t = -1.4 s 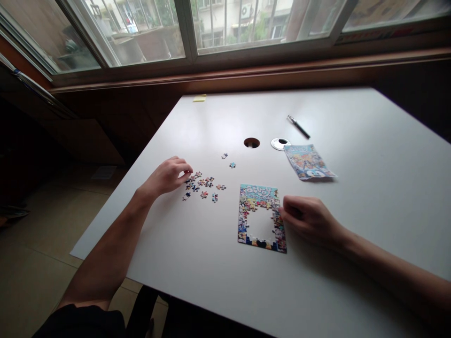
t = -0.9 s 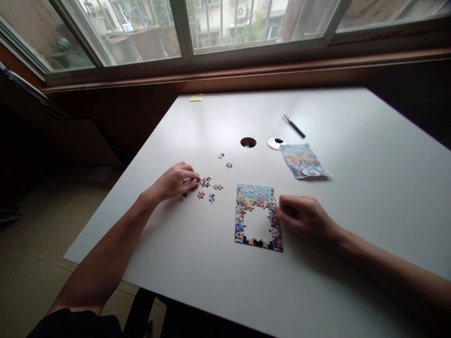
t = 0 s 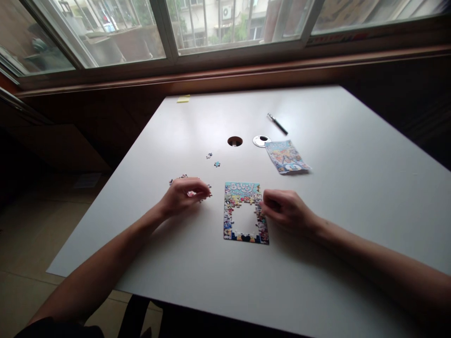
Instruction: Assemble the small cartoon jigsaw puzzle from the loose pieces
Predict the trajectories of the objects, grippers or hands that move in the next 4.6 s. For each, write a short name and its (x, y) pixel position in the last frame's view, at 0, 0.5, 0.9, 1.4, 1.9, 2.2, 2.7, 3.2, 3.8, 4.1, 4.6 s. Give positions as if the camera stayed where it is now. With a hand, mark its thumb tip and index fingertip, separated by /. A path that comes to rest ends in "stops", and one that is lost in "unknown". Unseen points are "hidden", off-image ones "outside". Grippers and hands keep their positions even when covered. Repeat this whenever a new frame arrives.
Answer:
small multicolored jigsaw piece: (208, 193) (249, 208) (247, 210) (243, 206) stops
left hand: (208, 195)/(210, 195) (248, 207)/(250, 204) (244, 204)/(250, 203) (235, 206)/(242, 212) (235, 206)/(241, 211) (235, 207)/(240, 211) (234, 205)/(239, 210) (235, 205)/(239, 210) (236, 208)/(243, 208) (236, 210)/(244, 208) (232, 206)/(242, 203)
right hand: (263, 205)/(275, 211) (256, 213)/(252, 207) (255, 214)/(251, 210) (250, 207)/(246, 204) (250, 206)/(248, 206) (250, 207)/(248, 206) (250, 206)/(249, 206) (250, 210)/(245, 208) (253, 208)/(245, 205) (255, 209)/(246, 206) (260, 201)/(256, 202)

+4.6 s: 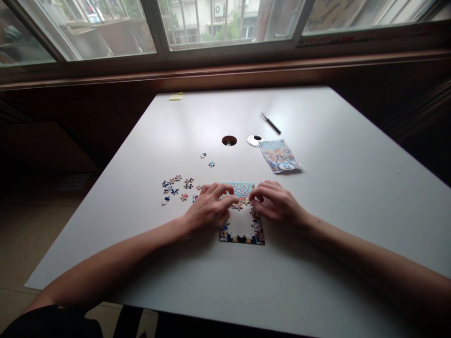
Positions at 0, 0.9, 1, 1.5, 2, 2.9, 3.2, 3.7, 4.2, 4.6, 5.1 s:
left hand: (227, 207)/(237, 204) (185, 200)/(190, 179) (184, 198)/(190, 180) (183, 192)/(192, 188) (182, 193)/(188, 191) (179, 189)/(187, 186) (175, 186)/(182, 183) (178, 188)/(183, 188) stops
right hand: (255, 202)/(251, 203) (258, 199)/(263, 203) stops

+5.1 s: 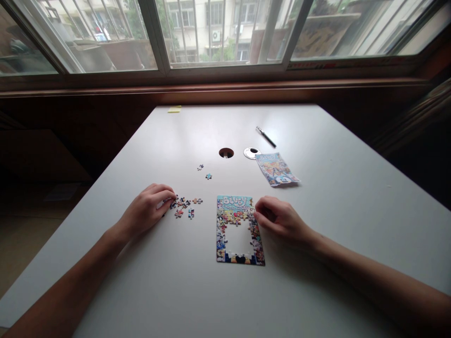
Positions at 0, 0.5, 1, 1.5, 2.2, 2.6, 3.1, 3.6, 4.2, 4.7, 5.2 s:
left hand: (173, 200)/(177, 201) (173, 201)/(177, 200) (176, 203)/(178, 200) (175, 203)/(178, 199) (170, 208)/(178, 205) (172, 204)/(178, 201) (168, 205)/(179, 201) (159, 212)/(182, 200) (158, 208)/(180, 202) (162, 208)/(181, 200) (166, 208)/(180, 200)

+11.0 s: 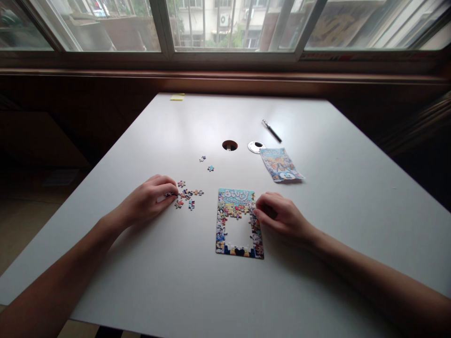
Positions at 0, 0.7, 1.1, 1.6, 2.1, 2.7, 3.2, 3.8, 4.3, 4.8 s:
left hand: (174, 196)/(180, 196) (174, 197)/(180, 196) (174, 197)/(180, 196) (174, 196)/(176, 192) (175, 196)/(180, 192) (174, 197)/(178, 189) (174, 197)/(178, 187) (168, 191)/(167, 188) (173, 195)/(172, 194) (179, 200)/(182, 193)

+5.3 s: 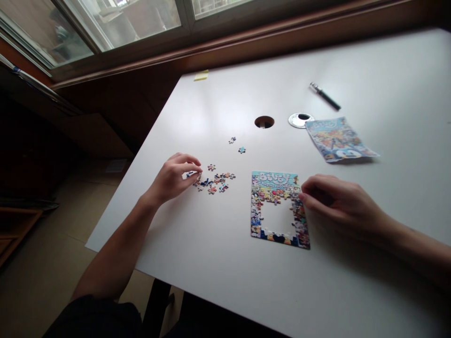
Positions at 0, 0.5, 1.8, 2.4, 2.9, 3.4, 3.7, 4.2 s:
orange and cream jigsaw piece: (230, 176) (230, 176) (269, 184) (293, 197) (285, 199) (287, 201) (289, 201) (291, 201)
left hand: (200, 174)/(204, 174) (214, 179)/(212, 175) (268, 186)/(268, 185) (284, 199)/(291, 191) (270, 203)/(285, 204) (271, 203)/(292, 204) stops
right hand: (300, 196)/(306, 200) (300, 196)/(305, 200) (305, 194)/(304, 191) (300, 200)/(299, 199) (299, 202)/(298, 203) (299, 201)/(297, 202) (299, 201)/(296, 202) (303, 201)/(300, 208)

